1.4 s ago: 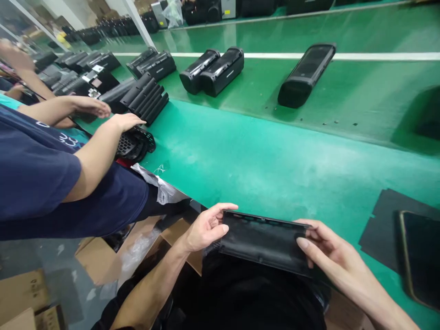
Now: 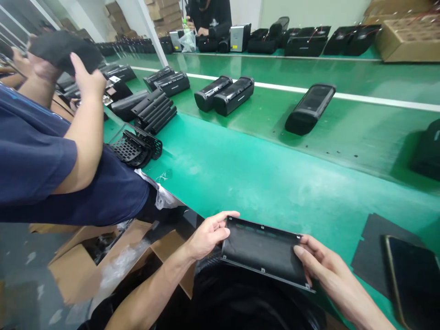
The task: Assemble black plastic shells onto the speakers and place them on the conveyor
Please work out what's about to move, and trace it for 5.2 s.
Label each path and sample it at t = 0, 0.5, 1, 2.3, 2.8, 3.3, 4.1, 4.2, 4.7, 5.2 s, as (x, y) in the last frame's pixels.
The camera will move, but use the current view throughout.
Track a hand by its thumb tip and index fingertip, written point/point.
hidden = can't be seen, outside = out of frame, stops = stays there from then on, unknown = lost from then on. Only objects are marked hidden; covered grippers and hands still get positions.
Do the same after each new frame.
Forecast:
black curved perforated plastic shell: (265, 251) (267, 245) (226, 204) (229, 222) (246, 227) (234, 240) (241, 239) (245, 238) (258, 233) (261, 230)
black oblong speaker: (310, 109) (310, 109) (310, 109) hidden (309, 216) (251, 224) (248, 230) (256, 232) (268, 221) (275, 219)
left hand: (232, 232)/(239, 215) (226, 218)/(236, 208) (215, 220)/(226, 189) (206, 207)/(245, 199) (229, 220)/(252, 201) (234, 235)/(266, 203) (237, 228)/(264, 203) (239, 226)/(265, 203) (248, 213)/(267, 200) (253, 209)/(266, 204)
right hand: (294, 242)/(293, 249) (303, 232)/(302, 233) (291, 147)/(303, 149) unknown

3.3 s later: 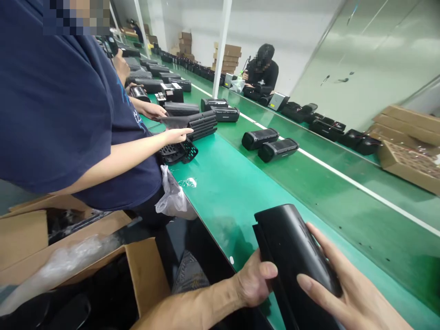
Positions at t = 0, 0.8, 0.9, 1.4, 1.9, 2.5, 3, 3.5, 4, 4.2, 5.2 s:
black curved perforated plastic shell: (269, 275) (269, 277) (268, 278) (283, 278) (283, 275) (295, 307) (308, 311) (304, 288) (318, 286) (319, 290) (307, 305)
black oblong speaker: (299, 266) (292, 271) (293, 275) (307, 269) (310, 269) (319, 296) (323, 298) (312, 287) (324, 286) (324, 290) (318, 287)
left hand: (281, 270)/(304, 250) (276, 264)/(294, 249) (277, 263)/(293, 249) (286, 253)/(295, 247) (290, 251)/(293, 250) (273, 260)/(280, 219) (286, 254)/(278, 228) unknown

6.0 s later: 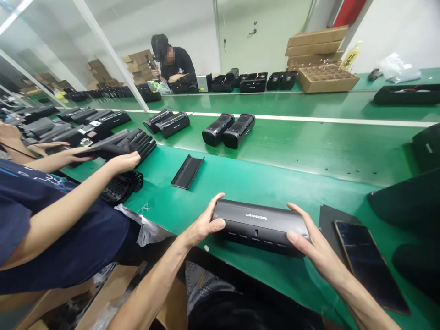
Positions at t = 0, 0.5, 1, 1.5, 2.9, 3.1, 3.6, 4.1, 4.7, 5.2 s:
black curved perforated plastic shell: (257, 242) (253, 251) (252, 238) (252, 237) (307, 137) stops
black oblong speaker: (259, 225) (256, 231) (253, 233) (252, 235) (305, 143) stops
black curved perforated plastic shell: (188, 171) (188, 171) (188, 171) (188, 171) (197, 176) (217, 191) (246, 242) (248, 251) (251, 258) (249, 252)
left hand: (228, 223)/(224, 196) (226, 227)/(223, 200) (222, 205)/(224, 200) (223, 206)/(225, 200) (190, 172)/(188, 176) (207, 186)/(204, 193) (216, 218)/(218, 228) (219, 231)/(220, 236) (217, 248)/(221, 236) (217, 239)/(222, 229)
right hand: (288, 230)/(288, 205) (287, 244)/(293, 211) (286, 216)/(281, 212) (282, 217)/(279, 215) unknown

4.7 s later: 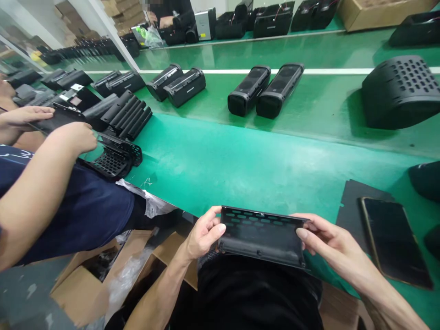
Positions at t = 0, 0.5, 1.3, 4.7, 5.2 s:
black curved perforated plastic shell: (261, 236) (260, 229) (252, 222) (213, 220) (203, 230)
black oblong speaker: (280, 90) (280, 90) (280, 90) hidden (144, 244)
left hand: (224, 225)/(228, 212) (224, 217)/(229, 205) (211, 215)/(226, 200) (204, 220)/(231, 194) (206, 223)/(226, 186)
right hand: (295, 228)/(288, 218) (292, 223)/(295, 231) (288, 214)/(286, 213) unknown

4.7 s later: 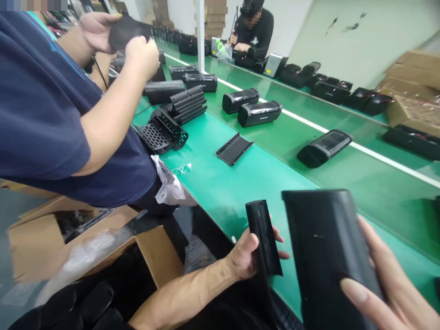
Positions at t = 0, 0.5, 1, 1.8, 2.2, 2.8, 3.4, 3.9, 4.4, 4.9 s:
black curved perforated plastic shell: (264, 240) (262, 245) (258, 243) (273, 246) (290, 250) (295, 267) (300, 270) (310, 257) (311, 237) (312, 230)
black oblong speaker: hidden (287, 245) (273, 244) (291, 233) (323, 239) (330, 253) (340, 258) (351, 260) (340, 249) (339, 243)
left hand: (252, 236)/(274, 220) (264, 242)/(278, 212) (261, 236)/(279, 211) (266, 217)/(272, 204) (268, 214)/(268, 192) (261, 224)/(259, 189) (267, 228)/(262, 192) (285, 210)/(272, 203) (284, 199)/(275, 209) (276, 196)/(280, 222)

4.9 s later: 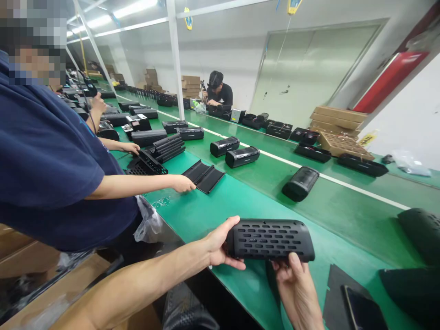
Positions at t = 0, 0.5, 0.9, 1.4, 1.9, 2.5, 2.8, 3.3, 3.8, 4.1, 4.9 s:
black curved perforated plastic shell: (269, 240) (267, 244) (265, 246) (246, 251) (244, 255) (184, 296) outside outside outside outside outside
black oblong speaker: (269, 239) (267, 243) (265, 244) (244, 250) (242, 253) (183, 295) outside outside outside outside outside
left hand: (238, 214)/(246, 239) (238, 219)/(244, 245) (237, 227)/(237, 248) (218, 247)/(219, 271) (220, 252)/(215, 270) (138, 321)/outside outside outside outside outside outside
right hand: (289, 249)/(289, 240) (289, 249)/(289, 242) (292, 247)/(282, 242) (267, 241)/(254, 239) (266, 243)/(255, 241) (214, 275)/(202, 273) outside outside outside outside outside

